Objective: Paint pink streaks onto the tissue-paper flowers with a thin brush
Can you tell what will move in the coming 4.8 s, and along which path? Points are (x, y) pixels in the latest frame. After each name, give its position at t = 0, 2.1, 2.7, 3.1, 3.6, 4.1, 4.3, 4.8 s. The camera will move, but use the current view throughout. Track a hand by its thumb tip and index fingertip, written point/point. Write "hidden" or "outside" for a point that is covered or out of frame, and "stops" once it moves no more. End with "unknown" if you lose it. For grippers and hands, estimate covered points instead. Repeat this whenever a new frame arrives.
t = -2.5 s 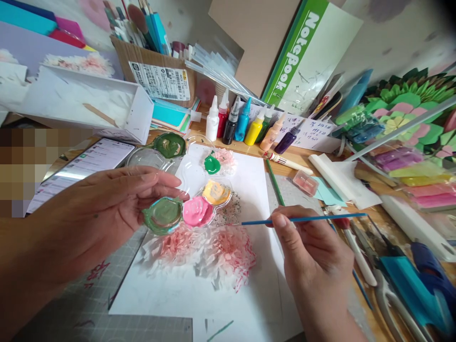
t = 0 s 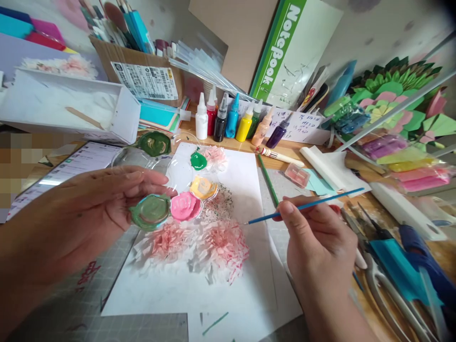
clear flower-shaped paint palette: (167, 176) hidden (174, 190) (167, 179) stops
thin blue paintbrush: (301, 207) (323, 209) (299, 251) (318, 207) (303, 204) (291, 204) (300, 204) (300, 205)
right hand: (279, 203)/(279, 216) (296, 204)/(293, 212) (260, 243)/(258, 244) (301, 202)/(295, 209) (283, 200)/(279, 211) (274, 199)/(270, 211) (280, 200)/(277, 212) (282, 200)/(278, 214)

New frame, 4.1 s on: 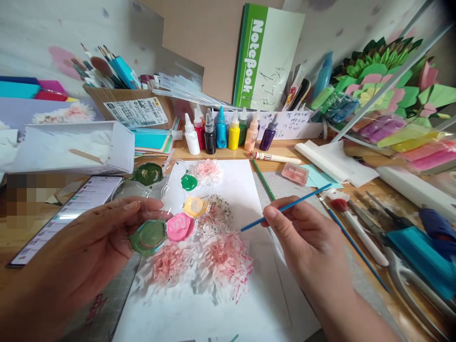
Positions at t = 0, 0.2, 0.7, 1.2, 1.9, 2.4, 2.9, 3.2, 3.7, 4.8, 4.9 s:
clear flower-shaped paint palette: (162, 200) (162, 200) (163, 200) (163, 200) (163, 201) (161, 201) (155, 216) (157, 213) (157, 213) (165, 202) (164, 200)
thin blue paintbrush: (284, 209) (292, 208) (293, 209) (298, 206) (290, 208) (292, 209) (307, 208) (308, 210) (310, 209) (288, 218) (287, 217)
left hand: (152, 205)/(156, 204) (149, 206)/(154, 204) (144, 205)/(153, 205) (143, 205)/(151, 203) (145, 206)/(153, 203) (145, 207)/(150, 203) (138, 209)/(157, 217) (142, 208)/(160, 217) (144, 209)/(158, 216) (146, 209)/(158, 203) (146, 208)/(158, 202)
right hand: (266, 207)/(265, 220) (272, 207)/(271, 220) (274, 206)/(273, 221) (278, 205)/(276, 219) (272, 205)/(272, 218) (278, 205)/(278, 219) (305, 200)/(303, 204) (306, 202)/(306, 208) (309, 202)/(312, 208) (284, 204)/(288, 220) (282, 204)/(287, 220)

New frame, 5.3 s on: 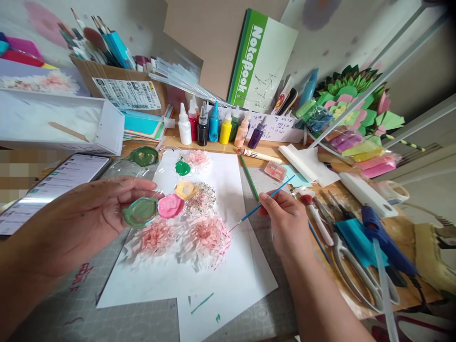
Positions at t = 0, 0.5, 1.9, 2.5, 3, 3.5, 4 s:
right hand: (260, 193)/(261, 207) (265, 190)/(266, 204) (264, 189)/(263, 203) (268, 190)/(267, 201) (266, 191)/(265, 201) (263, 194)/(262, 204) (267, 189)/(265, 201)

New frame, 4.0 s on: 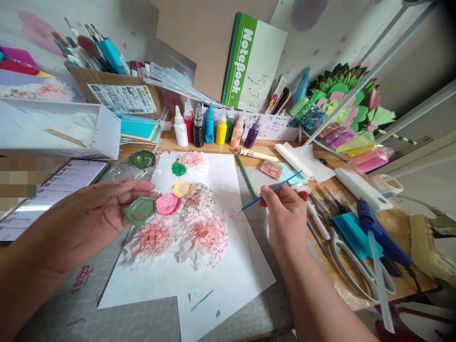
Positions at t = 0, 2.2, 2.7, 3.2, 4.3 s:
thin blue paintbrush: (265, 195) (279, 202) (274, 211) (272, 226) (286, 266)
right hand: (262, 186)/(262, 197) (281, 188)/(286, 202) (270, 199)/(274, 216) (266, 214)/(270, 232) (271, 257)/(273, 264)

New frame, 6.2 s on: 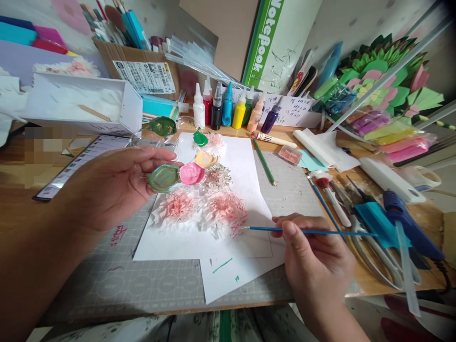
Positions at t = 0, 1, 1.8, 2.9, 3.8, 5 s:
clear flower-shaped paint palette: (175, 152) (175, 153) (175, 152) (176, 153) (177, 152) (205, 202)
thin blue paintbrush: (308, 231) (309, 233) (300, 234) (303, 246) (302, 244) (256, 143)
left hand: (161, 153)/(166, 151) (158, 152)/(168, 153) (160, 154)/(167, 154) (162, 154)/(170, 155) (163, 154)/(172, 156) (197, 187)/(198, 201)
right hand: (281, 225)/(285, 231) (283, 227)/(288, 235) (278, 231)/(284, 237) (276, 240)/(280, 248) (276, 240)/(280, 249) (232, 158)/(235, 149)

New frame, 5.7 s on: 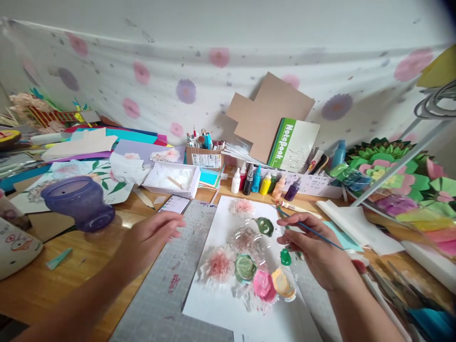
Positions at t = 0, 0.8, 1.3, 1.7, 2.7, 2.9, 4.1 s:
clear flower-shaped paint palette: (262, 256) (273, 250) (275, 250) (274, 250) (255, 261) (254, 260) (235, 220)
thin blue paintbrush: (312, 230) (312, 228) (313, 229) (314, 230) (296, 234) (297, 235) (323, 232)
left hand: (180, 225)/(183, 225) (141, 228)/(149, 216) unknown
right hand: (283, 227)/(288, 224) (291, 225)/(298, 222) (292, 227)/(299, 225) (292, 227)/(299, 224) (274, 234)/(281, 229) (275, 232)/(280, 228) (323, 225)/(311, 214)

